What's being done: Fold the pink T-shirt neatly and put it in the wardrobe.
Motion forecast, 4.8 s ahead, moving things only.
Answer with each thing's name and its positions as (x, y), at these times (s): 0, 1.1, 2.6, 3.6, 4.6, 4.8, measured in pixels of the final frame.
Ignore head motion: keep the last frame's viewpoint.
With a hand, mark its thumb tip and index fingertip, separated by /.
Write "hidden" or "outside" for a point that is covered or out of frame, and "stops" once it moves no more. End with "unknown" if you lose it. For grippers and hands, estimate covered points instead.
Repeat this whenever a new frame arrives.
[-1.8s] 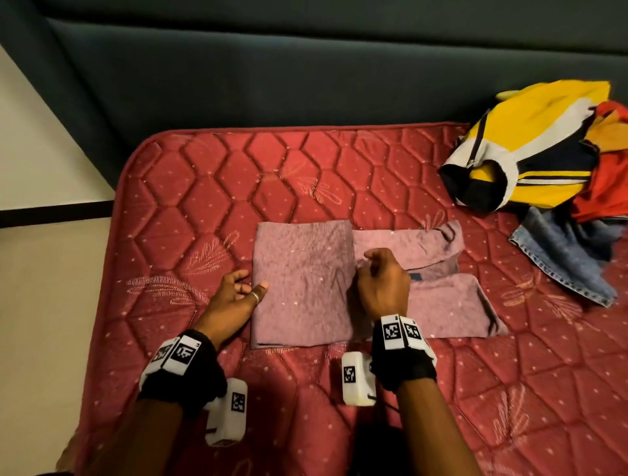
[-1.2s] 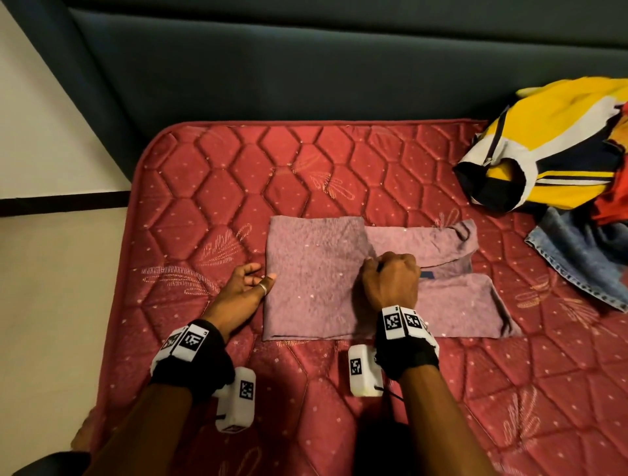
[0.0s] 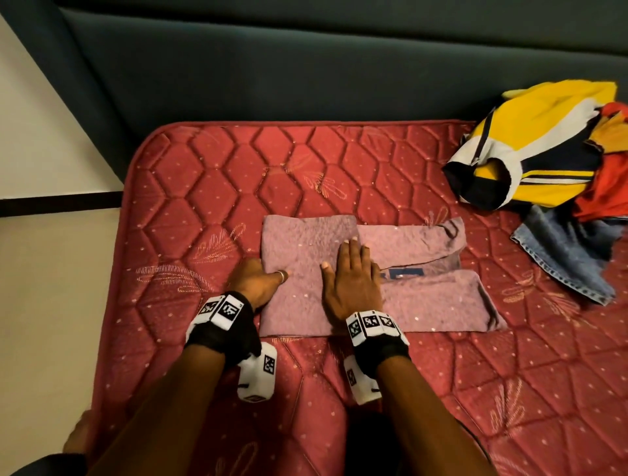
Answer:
pink T-shirt: (353, 277) (328, 282) (282, 305) (279, 314) stops
left hand: (292, 269)/(281, 271) (364, 284)/(345, 271) (223, 359)/(218, 345) (204, 337)/(212, 349) (240, 312)/(207, 284) (232, 326)/(220, 279)
right hand: (326, 265)/(344, 244) (398, 277)/(406, 267) (334, 350)/(341, 354) (346, 345)/(341, 365) (332, 314)/(349, 295) (319, 316)/(333, 287)

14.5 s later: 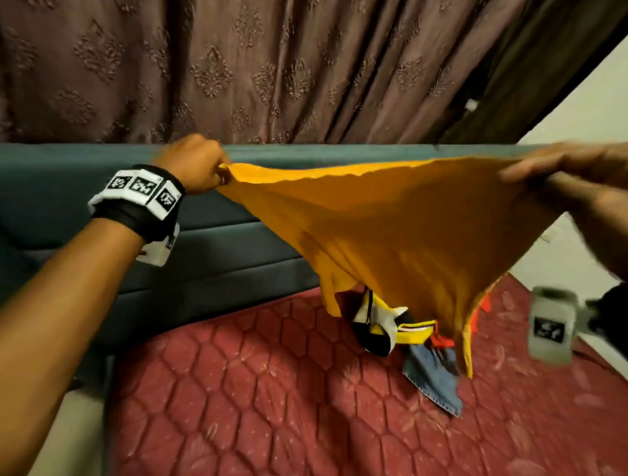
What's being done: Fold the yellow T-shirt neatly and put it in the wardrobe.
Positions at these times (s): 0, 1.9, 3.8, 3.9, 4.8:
mustard yellow printed T-shirt: (392, 231) (232, 398) hidden (292, 432) (278, 410)
left hand: (213, 180)/(212, 182) outside unknown
right hand: (504, 205)/(494, 205) (351, 386)/(361, 390) unknown

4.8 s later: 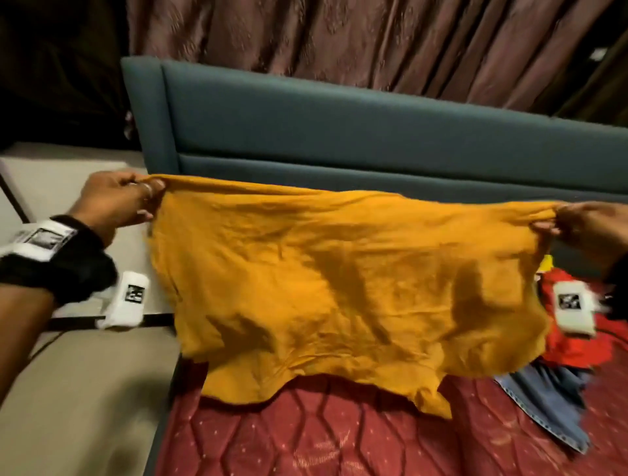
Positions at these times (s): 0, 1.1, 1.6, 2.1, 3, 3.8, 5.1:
mustard yellow printed T-shirt: (348, 285) (350, 198) (327, 217) (358, 191) (324, 371) (321, 375) (314, 374)
left hand: (163, 182)/(163, 186) (122, 73)/(128, 81) (197, 115)/(198, 113) (154, 137)/(165, 132) outside/(162, 470) (360, 460)/(353, 438) (390, 443)/(375, 431)

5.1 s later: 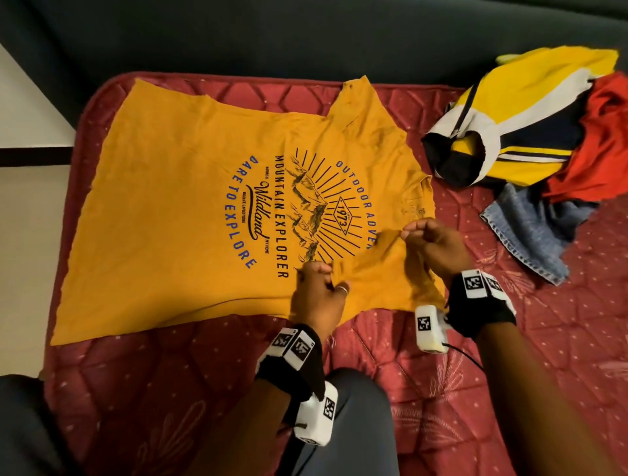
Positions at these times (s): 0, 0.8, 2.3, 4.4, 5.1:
mustard yellow printed T-shirt: (255, 211) (263, 215) (257, 216) (253, 185) (259, 203)
left hand: (347, 283)/(330, 272) (307, 310)/(302, 289) (58, 325)/(37, 328) (226, 133)/(228, 131) (334, 181)/(335, 168)
right hand: (406, 236)/(406, 234) (431, 302)/(434, 293) (444, 308)/(452, 303) (360, 152)/(363, 155) (413, 182)/(422, 183)

